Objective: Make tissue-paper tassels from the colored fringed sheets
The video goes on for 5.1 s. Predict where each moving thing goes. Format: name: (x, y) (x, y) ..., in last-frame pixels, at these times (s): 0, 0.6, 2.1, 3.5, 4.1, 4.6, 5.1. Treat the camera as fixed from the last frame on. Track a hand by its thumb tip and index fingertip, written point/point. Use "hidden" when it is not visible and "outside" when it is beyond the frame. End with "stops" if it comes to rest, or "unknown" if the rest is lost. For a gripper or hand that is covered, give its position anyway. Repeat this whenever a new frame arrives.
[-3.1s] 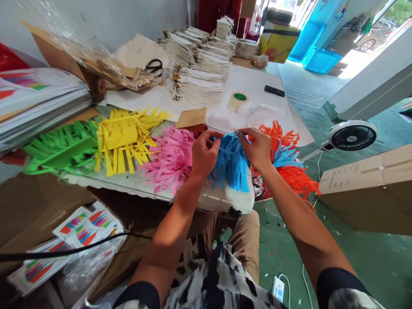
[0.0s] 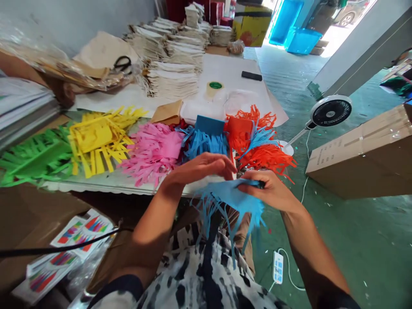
blue fringed tissue sheet: (232, 196) (226, 186) (220, 186) (230, 189) (223, 186) (225, 184) (227, 185)
left hand: (229, 161)/(233, 170) (200, 162)/(204, 151) (210, 191)/(210, 194) (219, 195)/(226, 194) (186, 182)/(194, 184) (221, 193)/(223, 191) (222, 192)/(224, 189)
right hand: (238, 188)/(239, 190) (237, 174)/(240, 177) (228, 198)/(231, 196) (255, 187)/(255, 181) (230, 199)/(227, 192) (228, 196)/(228, 189) (227, 192)/(228, 187)

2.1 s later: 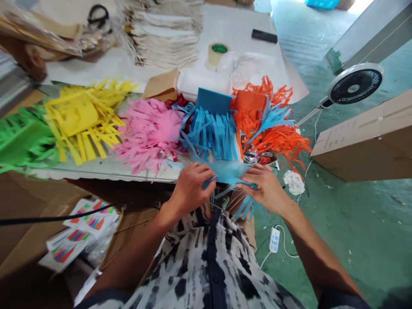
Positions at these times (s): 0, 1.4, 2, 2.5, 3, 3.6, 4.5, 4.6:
blue fringed tissue sheet: (227, 173) (237, 177) (229, 173) (232, 171) (234, 171) (230, 177) stops
left hand: (216, 178)/(215, 182) (225, 183)/(232, 181) (188, 168)/(197, 171) (227, 181)/(230, 178) (228, 180)/(230, 176) (222, 187)/(226, 183) (214, 171)/(209, 173) (215, 170)/(213, 167)
right hand: (235, 186)/(238, 184) (266, 175)/(266, 168) (237, 186)/(234, 179) (236, 183)/(235, 176) (234, 179)/(235, 174) (235, 193)/(232, 185) (243, 176)/(245, 178) (244, 176)/(244, 174)

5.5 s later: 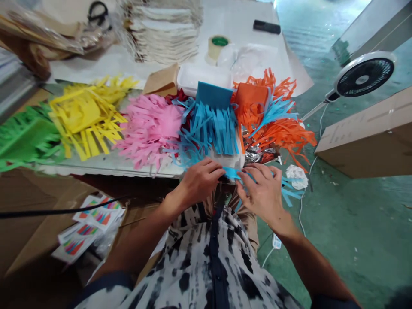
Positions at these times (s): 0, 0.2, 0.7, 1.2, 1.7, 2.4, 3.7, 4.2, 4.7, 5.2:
blue fringed tissue sheet: (230, 173) (229, 173) (230, 173) (230, 171) (231, 170) (225, 170) (231, 169) (231, 169) (224, 176) (223, 189)
left hand: (219, 174)/(226, 174) (219, 174)/(225, 173) (223, 172)/(224, 172) (218, 169)/(215, 169) (217, 165)/(211, 167) (198, 165)/(209, 165) (222, 167)/(218, 166) (220, 163)/(223, 162) (221, 188)/(228, 185) (231, 184)/(231, 181)
right hand: (239, 180)/(237, 175) (236, 177)/(235, 175) (234, 177)/(234, 171) (245, 175)/(244, 176) (247, 171)/(249, 172) (247, 180)/(239, 174) (243, 170)/(244, 172) (245, 172)/(241, 167) (231, 186)/(225, 178) (241, 182)/(236, 177)

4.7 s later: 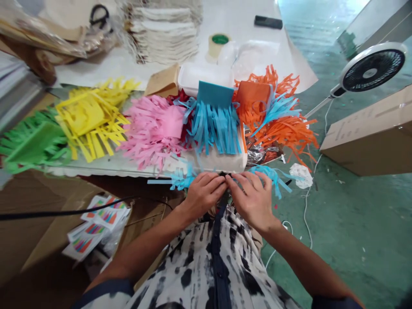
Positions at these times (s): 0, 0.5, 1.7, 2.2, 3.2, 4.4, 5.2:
blue fringed tissue sheet: (225, 176) (225, 190) (215, 192) (182, 160) (179, 174) (200, 187) (205, 186)
left hand: (223, 187)/(230, 185) (233, 184)/(233, 180) (234, 174)/(222, 173) (194, 130)/(193, 134) (193, 148)/(192, 151) (227, 182)/(225, 182) (232, 180)/(229, 182)
right hand: (233, 186)/(227, 177) (242, 181)/(238, 176) (228, 162)/(229, 168) (216, 80)/(216, 78) (194, 115)/(198, 112) (226, 181)/(235, 179) (233, 176)/(243, 181)

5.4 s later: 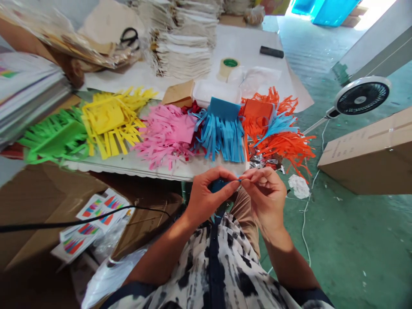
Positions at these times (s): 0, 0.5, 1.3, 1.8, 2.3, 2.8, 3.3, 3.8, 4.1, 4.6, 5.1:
blue fringed tissue sheet: (219, 185) (222, 189) (227, 183) (232, 186) (241, 183) (264, 148) (281, 122) stops
stack of pink fringed sheets: (168, 134) (168, 134) (168, 134) (168, 134) (168, 134) (168, 134) (161, 127) (122, 115) (133, 113) (120, 120) (121, 125)
left hand: (241, 182)/(237, 184) (242, 184)/(242, 186) (247, 186)/(240, 174) (254, 187)/(251, 182) (256, 182)/(253, 189) (214, 157)/(215, 154) (173, 132)/(177, 131) (78, 103)/(86, 100) (101, 104)/(107, 102) (136, 117)/(136, 109) (166, 125)/(168, 122)
right hand: (242, 179)/(252, 183) (245, 182)/(252, 185) (252, 178)/(261, 181) (254, 180)/(253, 180) (259, 177)/(255, 171) unknown

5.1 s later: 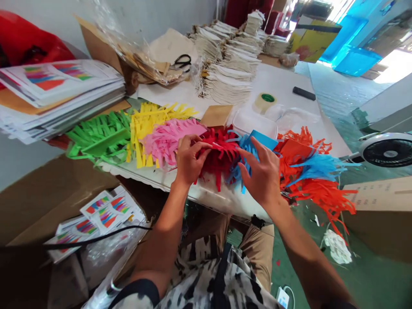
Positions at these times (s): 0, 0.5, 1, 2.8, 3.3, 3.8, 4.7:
red fringed tissue sheet: hidden hidden (219, 152) hidden hidden (311, 252) (329, 255)
left hand: (209, 149)/(211, 146) (212, 153)/(213, 152) (214, 154)/(213, 142) (222, 146)/(223, 142) (218, 135)/(220, 134) (217, 127)/(215, 125) (202, 136)/(200, 128)
right hand: (244, 164)/(240, 153) (333, 239)/(331, 244) (230, 164)/(227, 159) unknown

